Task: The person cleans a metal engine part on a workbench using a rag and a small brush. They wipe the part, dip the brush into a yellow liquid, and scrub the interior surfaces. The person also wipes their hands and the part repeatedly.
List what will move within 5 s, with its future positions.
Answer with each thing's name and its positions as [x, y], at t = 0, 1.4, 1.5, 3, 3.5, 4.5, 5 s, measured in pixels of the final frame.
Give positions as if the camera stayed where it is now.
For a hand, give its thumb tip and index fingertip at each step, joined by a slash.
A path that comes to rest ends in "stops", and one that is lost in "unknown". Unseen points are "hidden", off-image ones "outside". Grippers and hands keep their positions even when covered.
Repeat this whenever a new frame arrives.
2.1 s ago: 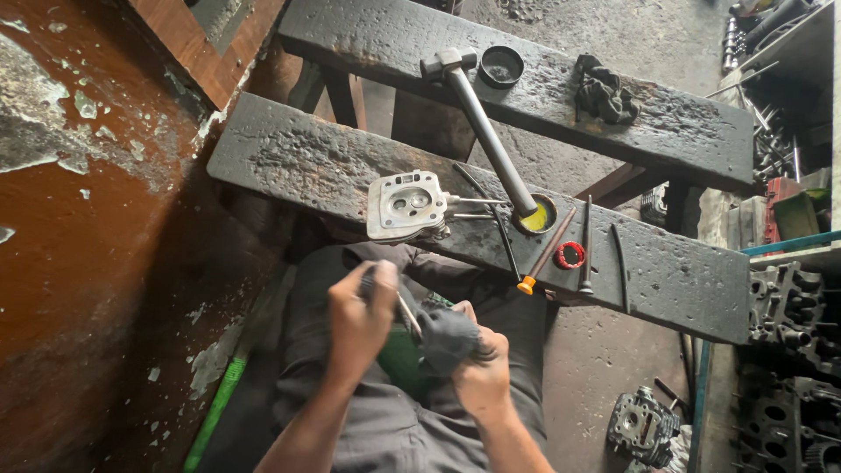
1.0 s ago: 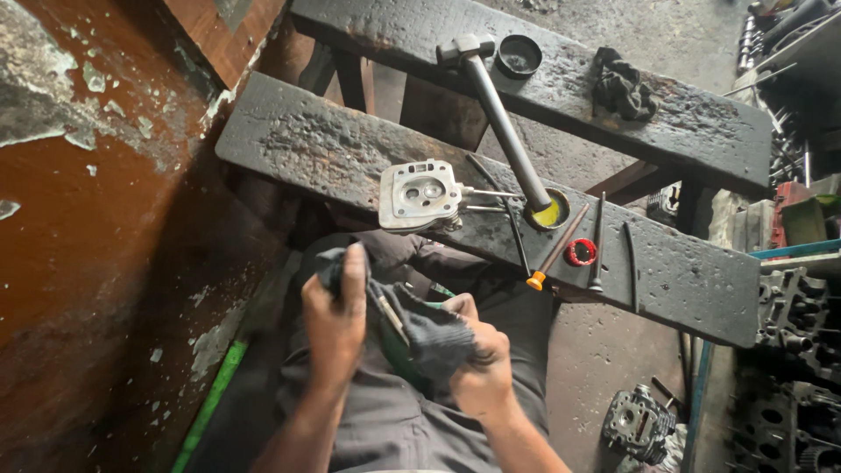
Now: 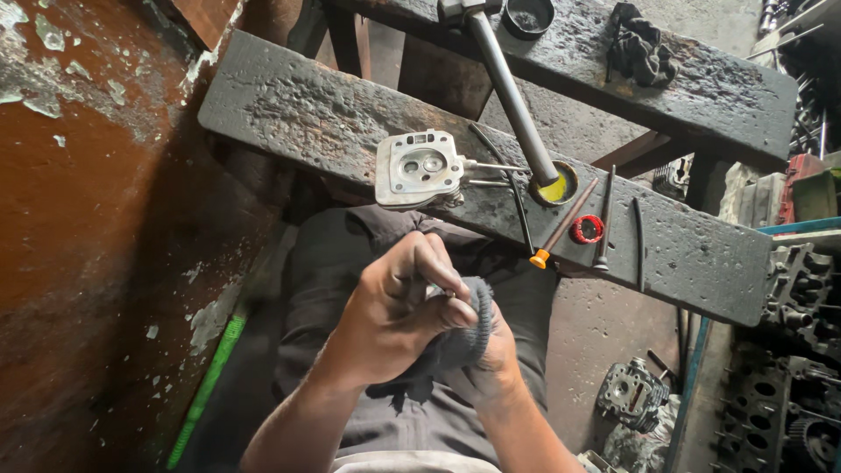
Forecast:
dark gray rag: [460, 335] [449, 363] [449, 366] [437, 391] [448, 335] [470, 287] [436, 239]
small steel engine valve: [445, 293] [455, 323] [453, 324] [440, 310] [408, 230] [293, 125] [293, 125]
left hand: [467, 306]/[453, 291] [436, 303]/[460, 295] [450, 313]/[457, 305] [468, 322]/[436, 300] [397, 223]/[394, 212] [405, 114]/[396, 106] [431, 134]/[405, 149]
right hand: [464, 297]/[454, 284] [456, 333]/[465, 315] [460, 326]/[463, 317] [456, 343]/[444, 319] [466, 317]/[449, 286] [489, 254]/[467, 256] [437, 218]/[423, 221]

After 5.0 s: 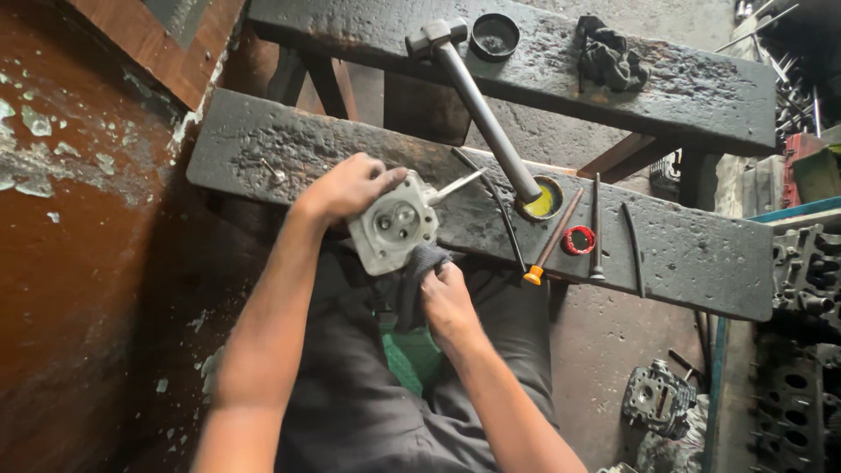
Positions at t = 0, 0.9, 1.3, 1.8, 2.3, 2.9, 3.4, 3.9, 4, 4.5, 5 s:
silver metal cylinder head: [393, 222] [379, 199] [373, 194] [381, 195] [373, 201] [373, 195] [370, 204] [366, 198] stops
dark gray rag: [419, 279] [421, 208] [395, 206] [396, 201] [401, 266] [384, 223] [435, 288] [386, 208] [386, 206] [411, 281] [390, 203]
left hand: [404, 176]/[382, 191] [418, 149]/[386, 145] [416, 154]/[385, 148] [426, 161]/[387, 159] [421, 155]/[381, 142] [421, 159]/[379, 143] [420, 157]/[378, 144] [419, 156]/[379, 146] [419, 156]/[380, 149] [419, 153]/[380, 151] [419, 153]/[378, 144]
right hand: [418, 258]/[405, 262] [411, 218]/[415, 202] [400, 236]/[406, 232] [395, 221]/[398, 221] [417, 240]/[398, 233] [391, 208]/[391, 207] [432, 255]/[433, 266] [392, 233]/[400, 229] [391, 225]/[396, 217] [419, 260]/[410, 264] [400, 221]/[400, 216]

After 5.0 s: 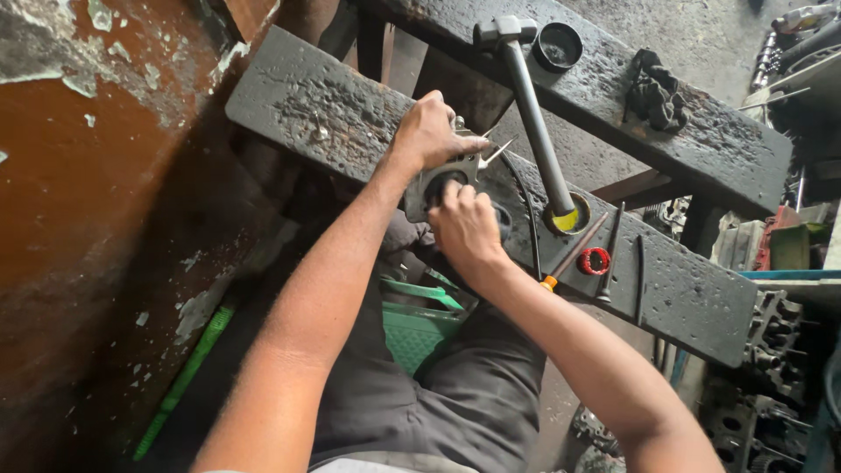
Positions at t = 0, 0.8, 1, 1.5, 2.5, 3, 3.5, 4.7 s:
dark gray rag: [442, 191] [444, 193] [446, 191] [448, 217] [439, 200] [438, 250] [445, 189] [477, 233]
left hand: [487, 147]/[445, 130] [491, 148]/[450, 141] [491, 149]/[449, 139] [492, 146]/[448, 136] [492, 148]/[449, 126] [491, 150]/[449, 124] [489, 148]/[450, 122] [481, 132]/[438, 145]
right hand: [447, 211]/[448, 206] [443, 201]/[446, 202] [447, 209]/[447, 205] [448, 205]/[444, 201] [445, 206]/[446, 204] [448, 235]/[439, 226] [444, 210]/[445, 208] [451, 221]/[447, 226]

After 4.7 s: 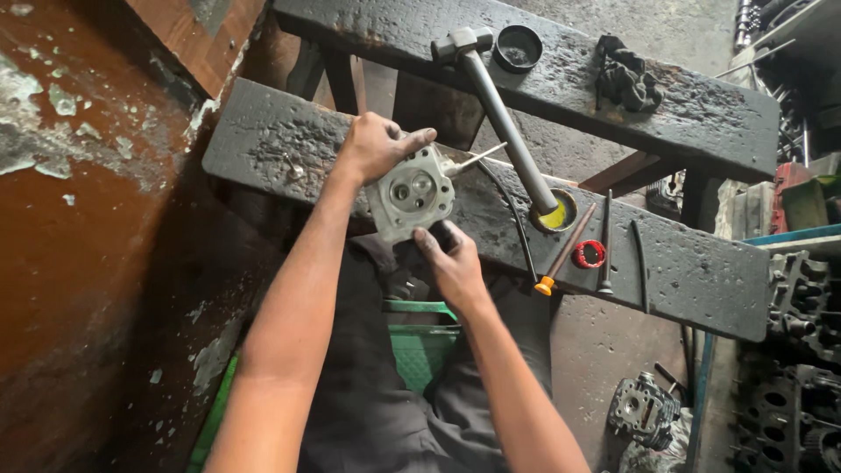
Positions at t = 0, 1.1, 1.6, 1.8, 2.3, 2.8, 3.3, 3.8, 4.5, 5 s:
silver metal cylinder head: [411, 192] [423, 211] [418, 196] [429, 187] [431, 187] [428, 195] stops
dark gray rag: [444, 238] [434, 272] [426, 265] [453, 243] [443, 253] [454, 298] [440, 313] [451, 284] [436, 204] [450, 250]
left hand: [434, 138]/[396, 156] [396, 171]/[394, 164] [393, 157]/[391, 157] [407, 158]/[401, 150] [417, 192]/[405, 167] [439, 330]/[437, 312] [412, 326]/[393, 318] [411, 231]/[424, 204] [457, 161]/[443, 149] [455, 159]/[442, 148]
right hand: [416, 230]/[414, 236] [426, 254]/[421, 246] [434, 229]/[427, 224] [446, 225]/[445, 222] [458, 269]/[458, 249] [480, 291]/[489, 268] [452, 319]/[469, 293] [474, 301]/[468, 302] [433, 227]/[434, 219] [451, 220]/[439, 217]

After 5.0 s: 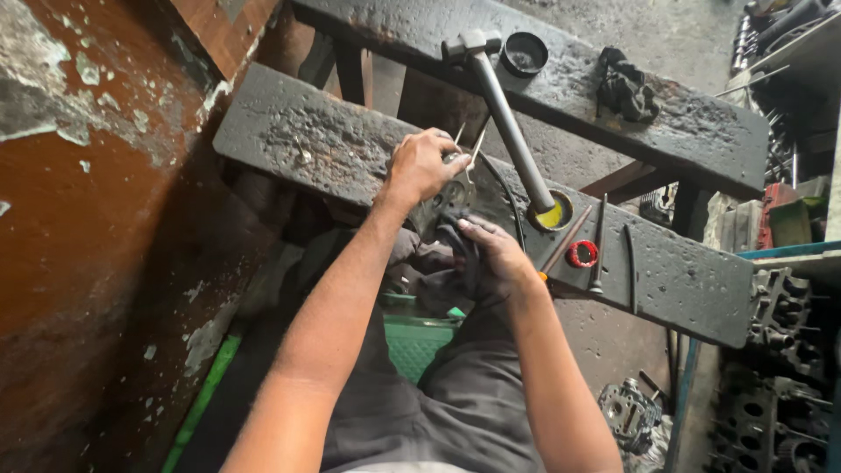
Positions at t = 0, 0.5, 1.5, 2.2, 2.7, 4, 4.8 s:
silver metal cylinder head: [442, 198] [438, 199] [432, 226] [513, 358] [498, 410] [493, 386] [461, 272]
dark gray rag: [460, 250] [448, 210] [478, 265] [542, 336] [625, 427] hidden [526, 296]
left hand: [469, 162]/[457, 151] [470, 167]/[457, 156] [434, 177]/[449, 167] [453, 449]/[455, 295] outside/[427, 328] outside/[433, 355] [408, 245]/[429, 217]
right hand: [462, 220]/[451, 217] [446, 216]/[444, 213] [465, 245]/[454, 243] [627, 367]/[569, 328] [629, 459]/[569, 383] [590, 366]/[522, 319] [505, 290]/[491, 288]

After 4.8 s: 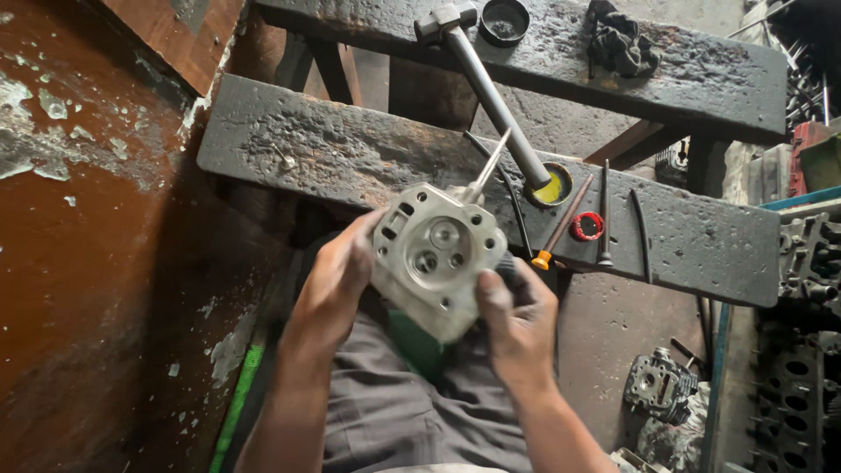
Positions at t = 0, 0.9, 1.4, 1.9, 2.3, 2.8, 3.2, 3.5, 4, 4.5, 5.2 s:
silver metal cylinder head: [438, 259] [412, 191] [401, 195] stops
dark gray rag: [509, 276] [438, 239] [441, 259] [365, 264] [332, 193] stops
left hand: [365, 240]/[398, 206] [410, 135]/[409, 145] [361, 196]/[348, 185] [355, 236]/[350, 243] [351, 248]/[361, 241] unknown
right hand: [485, 273]/[475, 271] [414, 225]/[412, 226] [443, 251]/[435, 244] [416, 300]/[426, 284] [486, 328]/[496, 319] [478, 322]/[488, 316] [480, 318]/[490, 311] [481, 318]/[492, 311] [482, 319]/[493, 311] [480, 307]/[492, 298] [487, 323]/[501, 312]

